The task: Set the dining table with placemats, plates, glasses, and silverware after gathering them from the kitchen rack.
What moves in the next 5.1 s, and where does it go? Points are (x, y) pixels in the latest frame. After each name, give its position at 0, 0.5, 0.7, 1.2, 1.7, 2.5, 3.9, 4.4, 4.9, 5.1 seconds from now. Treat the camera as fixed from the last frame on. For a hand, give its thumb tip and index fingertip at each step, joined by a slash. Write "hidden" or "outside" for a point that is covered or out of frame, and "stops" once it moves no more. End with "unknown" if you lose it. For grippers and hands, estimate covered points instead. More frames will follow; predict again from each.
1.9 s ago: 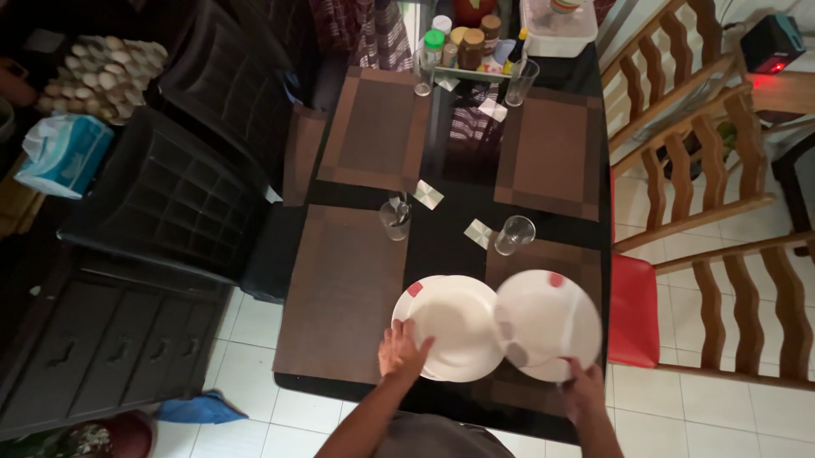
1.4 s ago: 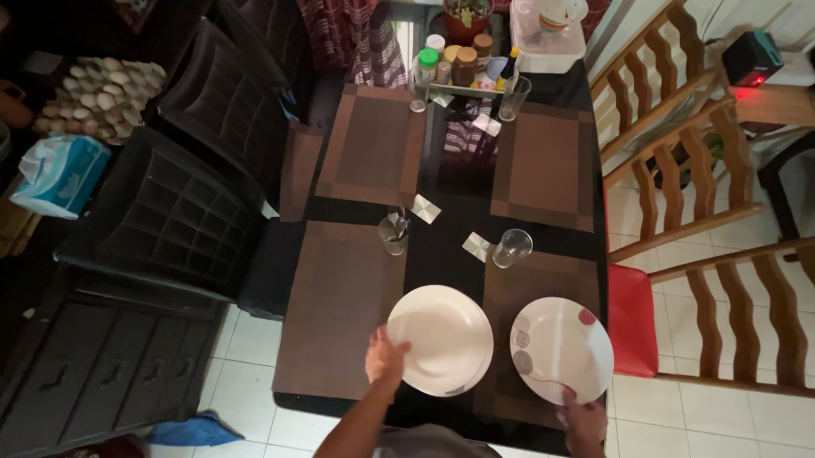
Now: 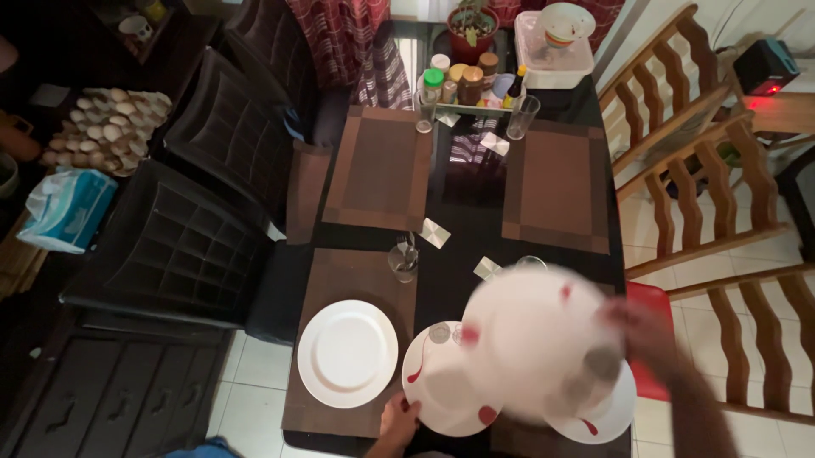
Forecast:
white plate with red and grey pattern: (541, 341) (580, 188) (575, 198) (566, 200) (559, 198) stops
white plate with red and grey pattern: (446, 379) (307, 351) (314, 248) (382, 176) stops
metal spoon: hidden hidden hidden hidden hidden hidden (434, 302) (377, 368) (360, 368) (360, 366)
metal spoon: hidden hidden hidden hidden hidden hidden (443, 294) (458, 439) (470, 431) (519, 420)
metal fork: hidden hidden hidden hidden hidden hidden hidden hidden (459, 437) (493, 420)
left hand: (419, 399)/(417, 397) (242, 336)/(259, 325) (274, 267)/(278, 262) (370, 199)/(368, 198) (371, 200)/(371, 201) (380, 226)/(377, 220) (424, 316)/(423, 306) (359, 376)/(362, 372) (341, 369)/(344, 367) (345, 370)/(348, 362)
right hand: (600, 317)/(594, 321) (587, 209)/(588, 206) (583, 218)/(579, 219) (571, 229)/(565, 233) (585, 218)/(588, 218) (401, 260)/(414, 245) (441, 301)/(441, 284) (480, 384)/(477, 381) (472, 452)/outside (514, 447)/(506, 447)

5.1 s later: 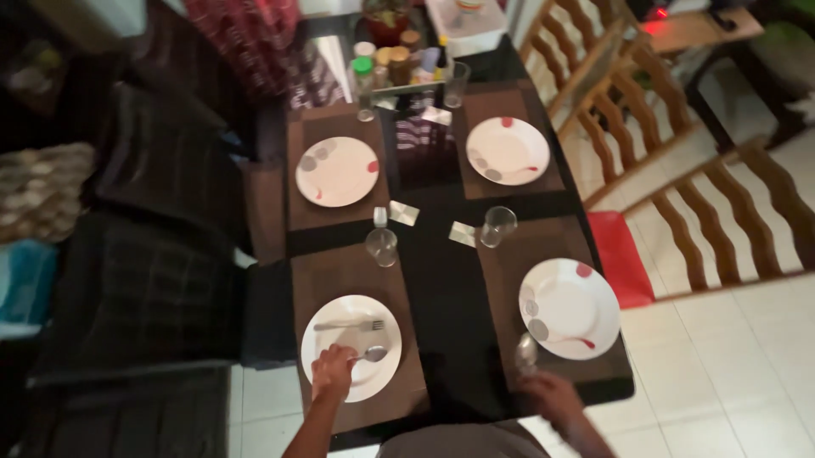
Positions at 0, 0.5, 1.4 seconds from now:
metal spoon: (367, 355) (337, 361) (337, 361)
metal spoon: (526, 355) (563, 317) (573, 293)
metal fork: (503, 361) (555, 314) (591, 320)
left hand: (354, 361)/(355, 353) (402, 352)/(403, 341) (409, 227)/(387, 211)
right hand: (528, 380)/(521, 382) (580, 326)/(579, 322) (588, 294)/(586, 291)

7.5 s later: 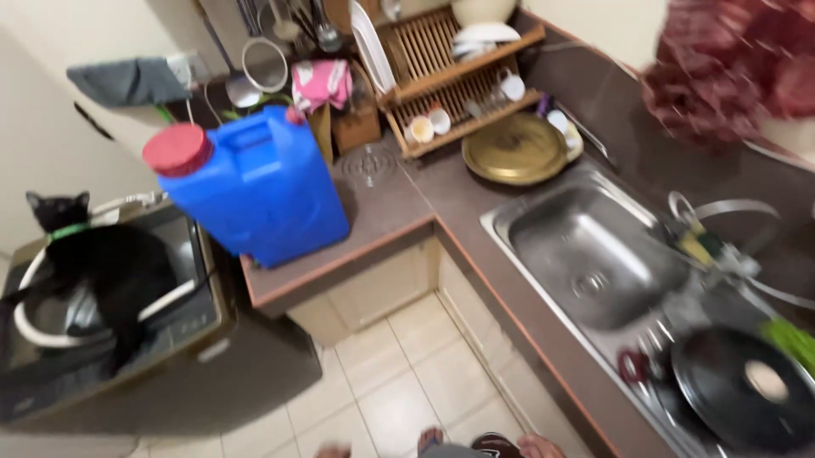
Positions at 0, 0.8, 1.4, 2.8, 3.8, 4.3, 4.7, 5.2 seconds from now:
pink and white cloth: (321, 84) (321, 84) (316, 57) (316, 59) (314, 66) stops
metal fork: hidden hidden hidden hidden hidden (355, 83) (370, 108) (356, 91)
left hand: (343, 435)/(341, 447) (347, 84)/(352, 93) (334, 66)/(333, 58) (326, 63)/(329, 50) (324, 69)/(327, 52) (323, 65)/(327, 53) (326, 72)/(325, 53) (321, 76)/(323, 58)
right hand: (533, 431)/(521, 437) (485, 213)/(480, 218) (366, 110)/(366, 102) (343, 94)/(338, 82) (345, 76)/(342, 59) (354, 87)/(354, 77) (368, 111)/(367, 103) (359, 99)/(353, 82)

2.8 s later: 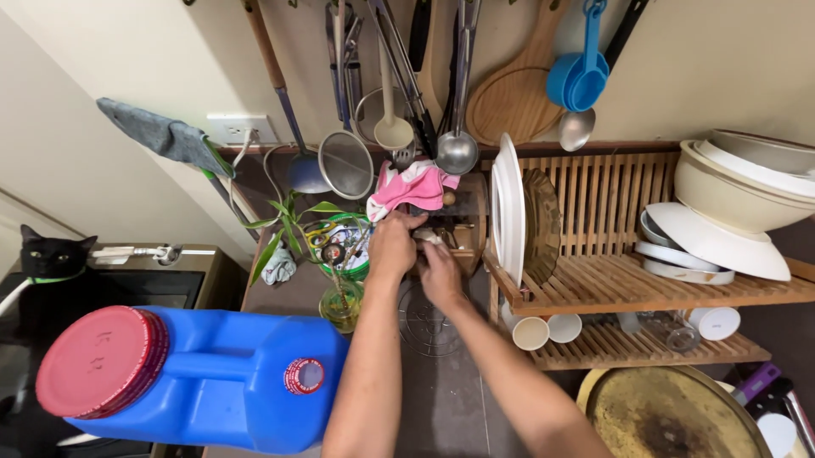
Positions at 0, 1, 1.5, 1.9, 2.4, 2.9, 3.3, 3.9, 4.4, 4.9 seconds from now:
pink and white cloth: (410, 188) (406, 190) (408, 189) (409, 189) (408, 190) (411, 207) stops
metal fork: hidden hidden (449, 249) (453, 297) (446, 254) (443, 254) (481, 357) outside outside outside
round brass-colored lid: (672, 417) (672, 417) (672, 417) (672, 417) (672, 417) (672, 417) (672, 417) (672, 455) (694, 434) (678, 419)
left hand: (409, 235)/(424, 215) (403, 240)/(420, 215) (404, 233)/(417, 217) (404, 245)/(416, 215) (393, 247)/(409, 220) (403, 278)/(401, 226) (430, 328)/(425, 313) outside (640, 457)/outside (634, 447)/outside
right hand: (423, 262)/(422, 244) (433, 252)/(440, 225) (444, 255)/(451, 239) (447, 299)/(452, 285) (444, 271)/(449, 235) (436, 277)/(450, 231) (471, 334)/(463, 314) outside outside outside

